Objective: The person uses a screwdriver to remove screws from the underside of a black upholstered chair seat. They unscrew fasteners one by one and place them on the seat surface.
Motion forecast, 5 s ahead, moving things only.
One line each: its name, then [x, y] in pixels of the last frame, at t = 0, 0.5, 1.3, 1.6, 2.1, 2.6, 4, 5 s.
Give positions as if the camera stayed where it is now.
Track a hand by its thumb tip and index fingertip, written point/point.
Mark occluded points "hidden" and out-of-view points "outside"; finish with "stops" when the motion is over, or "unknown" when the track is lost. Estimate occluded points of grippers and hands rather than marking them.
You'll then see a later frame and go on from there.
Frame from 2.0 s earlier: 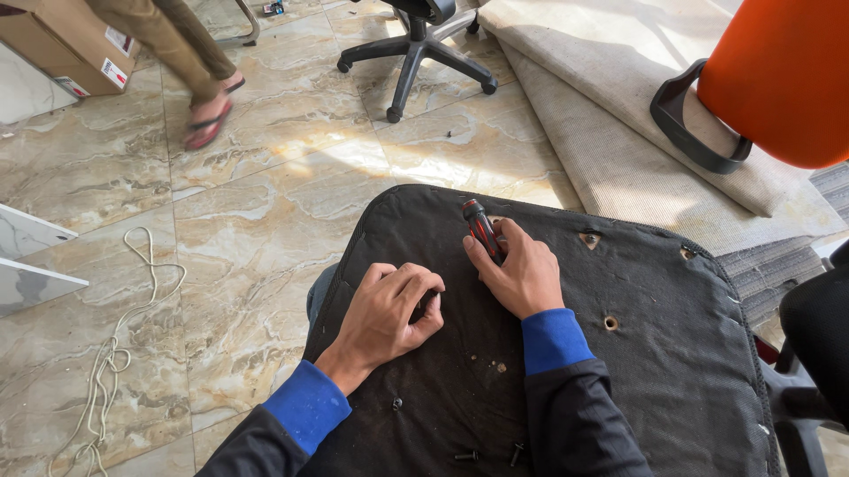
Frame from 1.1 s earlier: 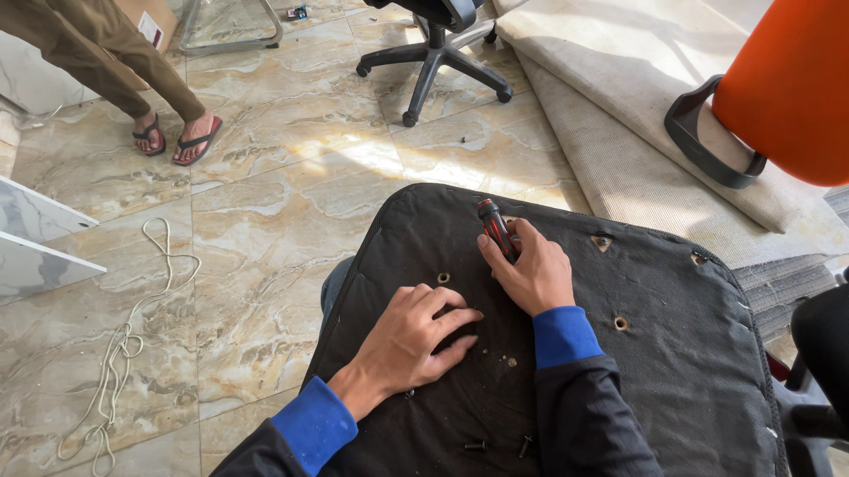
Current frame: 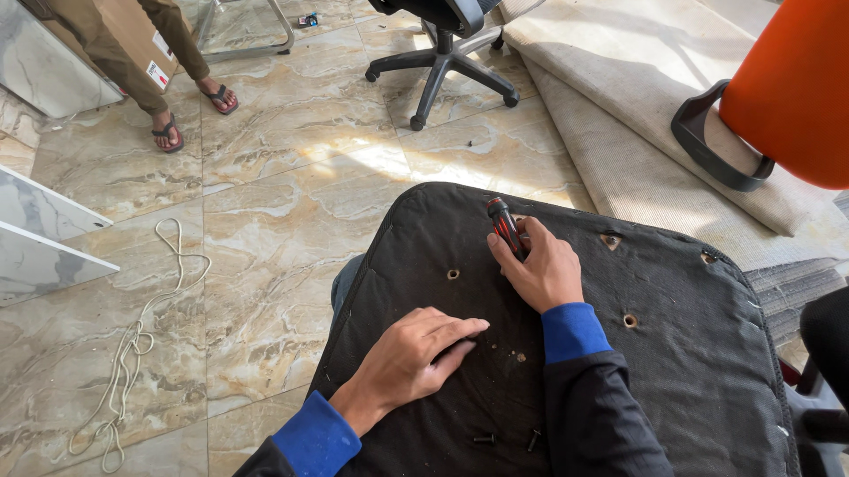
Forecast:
red and black screwdriver: [505, 228] [508, 228] [507, 229] [507, 228] [523, 218] [411, 270] [366, 367] [367, 331]
short dark screw: hidden hidden [469, 336] [463, 322] [453, 299] stops
left hand: [471, 350]/[482, 326] [478, 365]/[486, 350] [473, 333]/[466, 326] [477, 340]/[472, 319] [443, 390]/[436, 367] [425, 399]/[418, 381] [419, 404]/[405, 369] [416, 406]/[395, 393]
right hand: [489, 238]/[510, 235] [492, 238]/[511, 236] [491, 239]/[512, 235] [493, 236]/[510, 237] [520, 209]/[498, 213] [431, 279]/[388, 262] [388, 365]/[376, 393] [394, 330]/[368, 332]

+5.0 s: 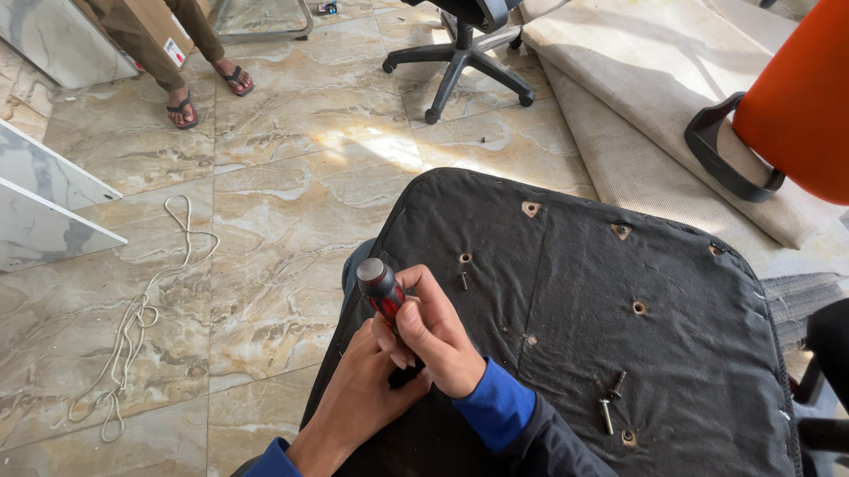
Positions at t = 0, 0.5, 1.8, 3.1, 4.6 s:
red and black screwdriver: [387, 299] [412, 316] [421, 303] [441, 285] [428, 301]
left hand: [427, 380]/[407, 366] [432, 377]/[419, 363] [432, 374]/[419, 363] [432, 373]/[428, 356] [429, 376]/[428, 352]
right hand: [415, 298]/[387, 302] [448, 295]/[398, 318] [451, 301]/[408, 300] [465, 293]/[417, 310] [455, 303]/[399, 307]

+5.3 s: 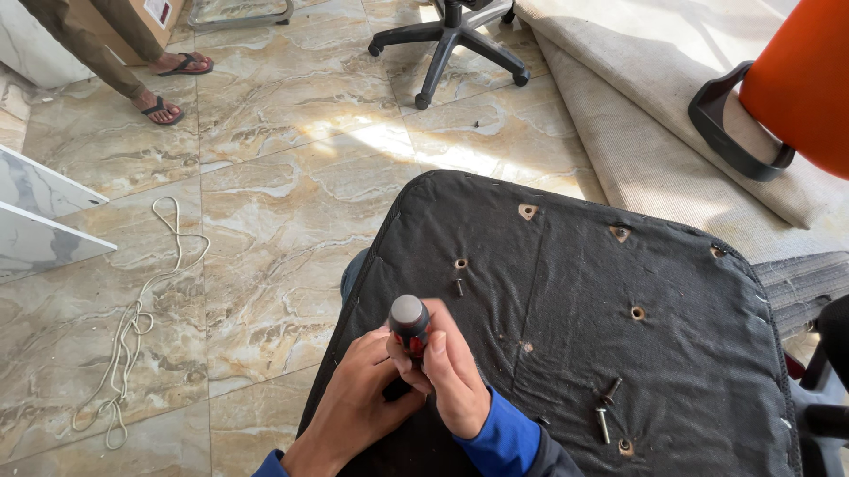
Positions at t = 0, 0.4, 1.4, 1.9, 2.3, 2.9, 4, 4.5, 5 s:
red and black screwdriver: [411, 334] [401, 332] [407, 325] [408, 324] [418, 322] [414, 306] [399, 304] [414, 284] [415, 288]
left hand: [424, 394]/[418, 373] [424, 391]/[412, 377] [422, 389]/[412, 373] [425, 389]/[414, 374] [421, 389]/[412, 375] [416, 389]/[412, 374] [407, 374]/[403, 359] stops
right hand: [440, 336]/[394, 326] [425, 341]/[392, 341] [434, 333]/[401, 328] [438, 325]/[396, 331] [445, 319]/[394, 331] [439, 326]/[400, 316] [430, 303]/[387, 306] [437, 299]/[401, 291] [436, 308]/[403, 297]

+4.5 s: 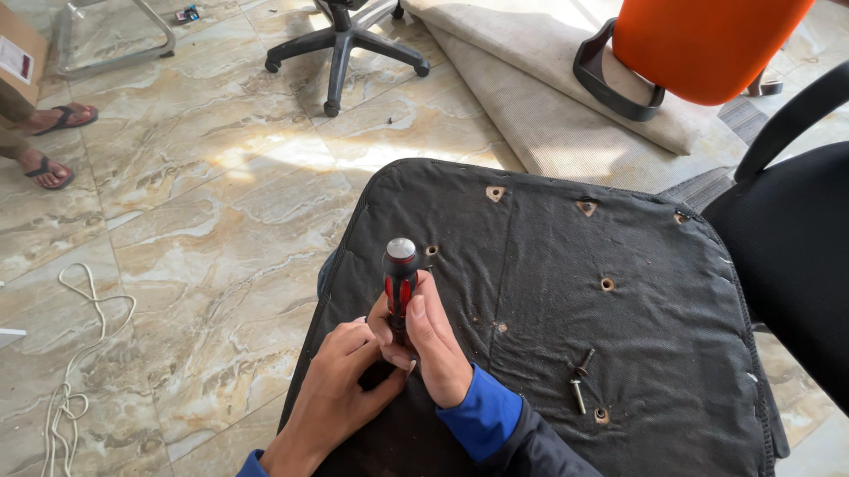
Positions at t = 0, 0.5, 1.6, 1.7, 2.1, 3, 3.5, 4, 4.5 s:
red and black screwdriver: [399, 288] [400, 291] [395, 303] [390, 293] [386, 296] [390, 321] [366, 346] [382, 341] [387, 317]
left hand: [403, 376]/[399, 357] [409, 378]/[403, 362] [410, 374]/[400, 361] [410, 374]/[398, 360] [411, 377]/[395, 355] [408, 385]/[401, 341] [400, 391]/[385, 355] [396, 391]/[378, 377] [397, 377]/[381, 367]
right hand: [427, 297]/[386, 298] [427, 306]/[390, 304] [423, 301]/[379, 309] [413, 310]/[383, 302] [411, 310]/[382, 304] [397, 337]/[373, 287] [397, 347]/[370, 328] [416, 326]/[375, 336] [414, 312]/[379, 306]

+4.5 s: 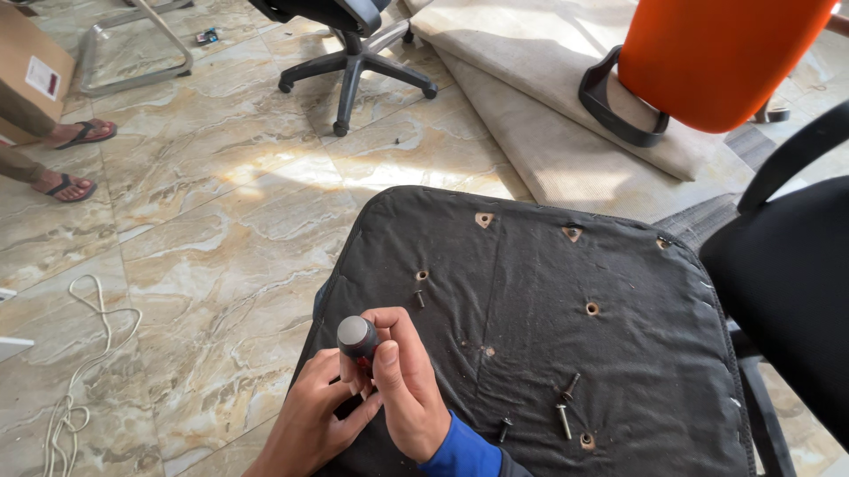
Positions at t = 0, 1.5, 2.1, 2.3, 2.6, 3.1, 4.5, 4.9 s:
red and black screwdriver: [359, 346] [403, 331] [394, 339] [396, 334] [400, 325] [402, 332] [405, 342] [403, 331]
left hand: [378, 402]/[362, 391] [392, 388]/[382, 372] [391, 386]/[378, 369] [389, 386]/[376, 371] [389, 388]/[382, 372] [394, 400]/[382, 378] [393, 400]/[385, 378] [390, 401]/[379, 381]
right hand: [385, 342]/[354, 333] [432, 320]/[381, 319] [425, 327]/[381, 316] [426, 318]/[373, 331] [430, 326]/[388, 322] [432, 321]/[383, 336] [434, 337]/[394, 337] [427, 333]/[390, 326]

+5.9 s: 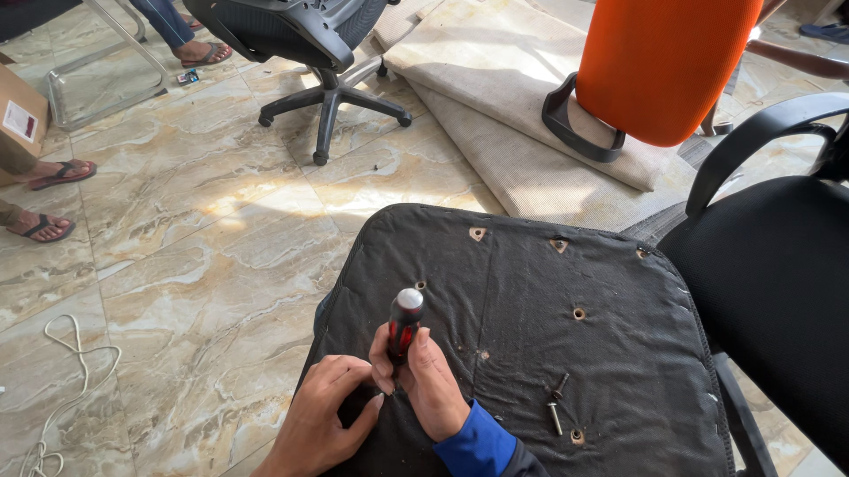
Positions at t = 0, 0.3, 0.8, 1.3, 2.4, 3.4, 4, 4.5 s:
red and black screwdriver: [403, 329] [397, 347] [372, 345] [357, 340] [369, 351] [351, 352] [380, 333] [367, 333]
right hand: [427, 323]/[375, 344] [374, 363]/[368, 356] [360, 366]/[365, 326] [370, 350]/[356, 327] [401, 323]/[355, 344] [378, 354]/[356, 346] [412, 317]/[364, 338] [391, 339]/[364, 330]

